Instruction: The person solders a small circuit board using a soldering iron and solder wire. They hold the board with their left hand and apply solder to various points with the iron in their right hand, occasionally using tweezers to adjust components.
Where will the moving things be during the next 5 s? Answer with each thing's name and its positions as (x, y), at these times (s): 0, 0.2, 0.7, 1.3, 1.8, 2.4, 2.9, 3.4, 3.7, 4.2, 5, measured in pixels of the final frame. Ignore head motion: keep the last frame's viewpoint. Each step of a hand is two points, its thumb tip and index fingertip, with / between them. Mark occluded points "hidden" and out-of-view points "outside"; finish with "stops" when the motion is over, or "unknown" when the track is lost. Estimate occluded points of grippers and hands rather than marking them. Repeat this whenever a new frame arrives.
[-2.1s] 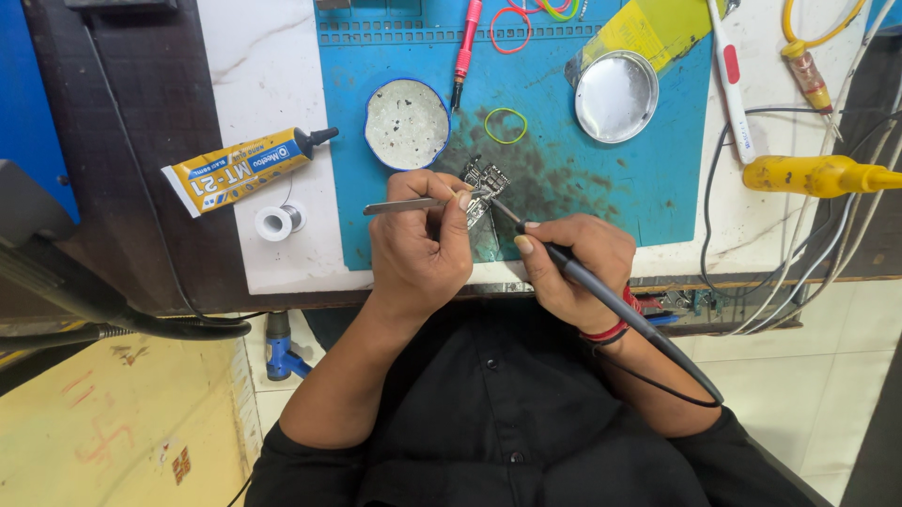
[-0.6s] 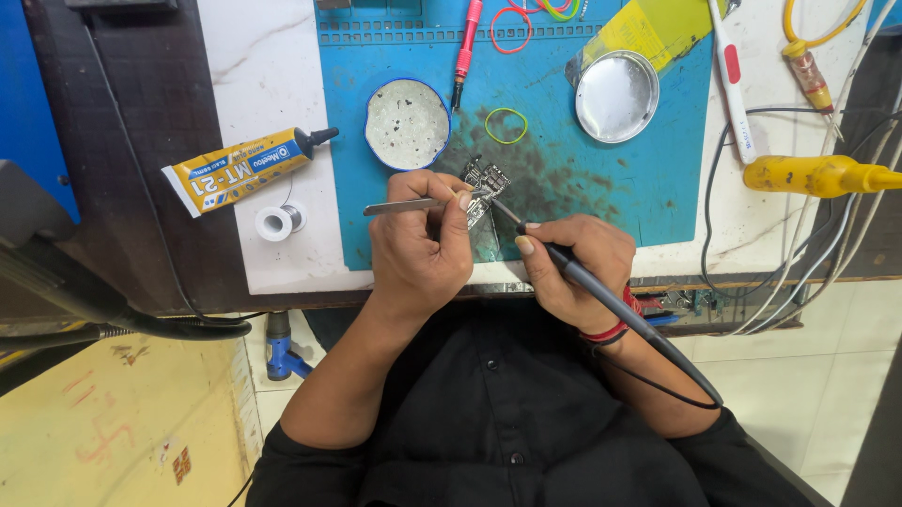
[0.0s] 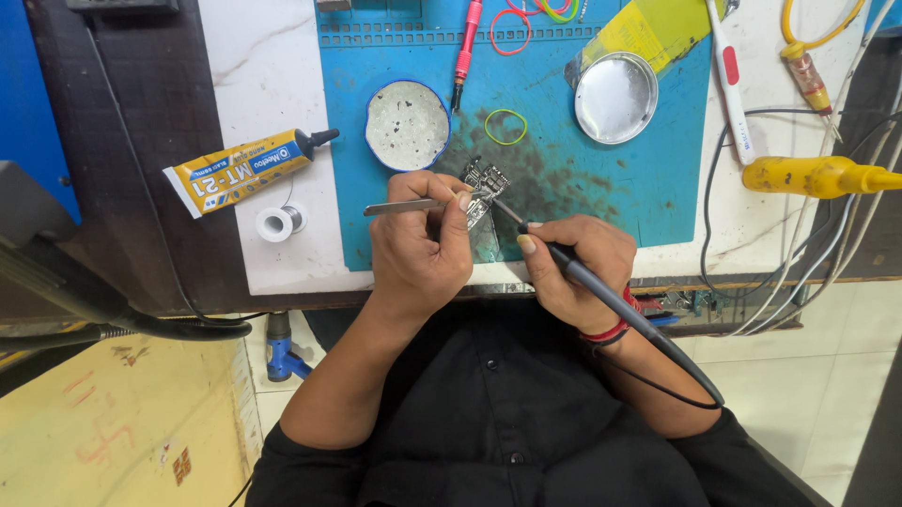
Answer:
right hand: (521, 237)/(537, 231) (521, 238)/(538, 231) (528, 233)/(541, 229) (530, 232)/(543, 229) (528, 233)/(541, 228) (530, 232)/(543, 230) (529, 233)/(542, 228) (531, 232)/(545, 229) (528, 231)/(543, 227) (532, 228)/(544, 224) (536, 226)/(548, 223)

